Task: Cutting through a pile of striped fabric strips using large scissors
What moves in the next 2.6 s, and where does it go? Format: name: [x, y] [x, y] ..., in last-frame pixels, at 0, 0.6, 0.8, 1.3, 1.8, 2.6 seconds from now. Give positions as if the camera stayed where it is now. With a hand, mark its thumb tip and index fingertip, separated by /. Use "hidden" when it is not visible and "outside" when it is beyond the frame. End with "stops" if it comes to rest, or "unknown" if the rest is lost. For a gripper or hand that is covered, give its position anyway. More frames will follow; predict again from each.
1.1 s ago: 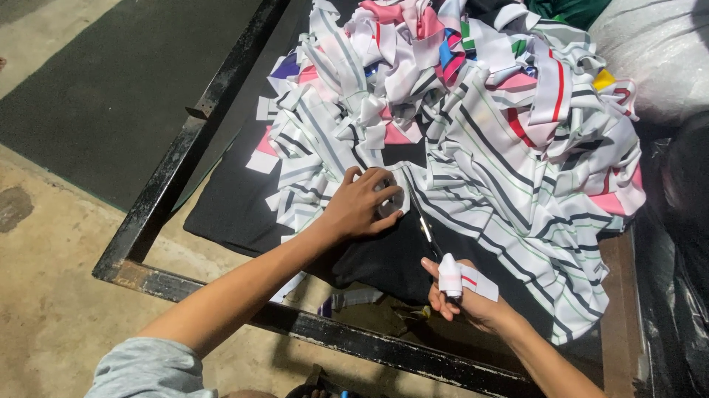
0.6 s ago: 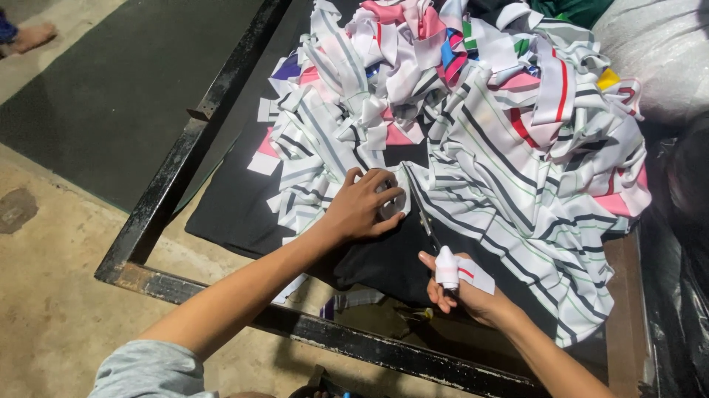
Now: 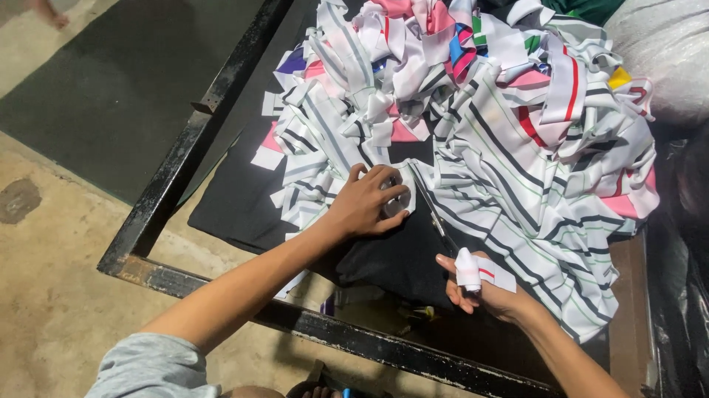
large scissors with cloth-wrapped handle: [443, 233] [440, 231] [439, 229] [436, 224] [435, 220] [429, 206]
right hand: [440, 265]/[438, 286] [435, 259]/[432, 280] [433, 260]/[436, 287] [429, 252]/[425, 273] [430, 253]/[423, 262] [415, 230]/[440, 259]

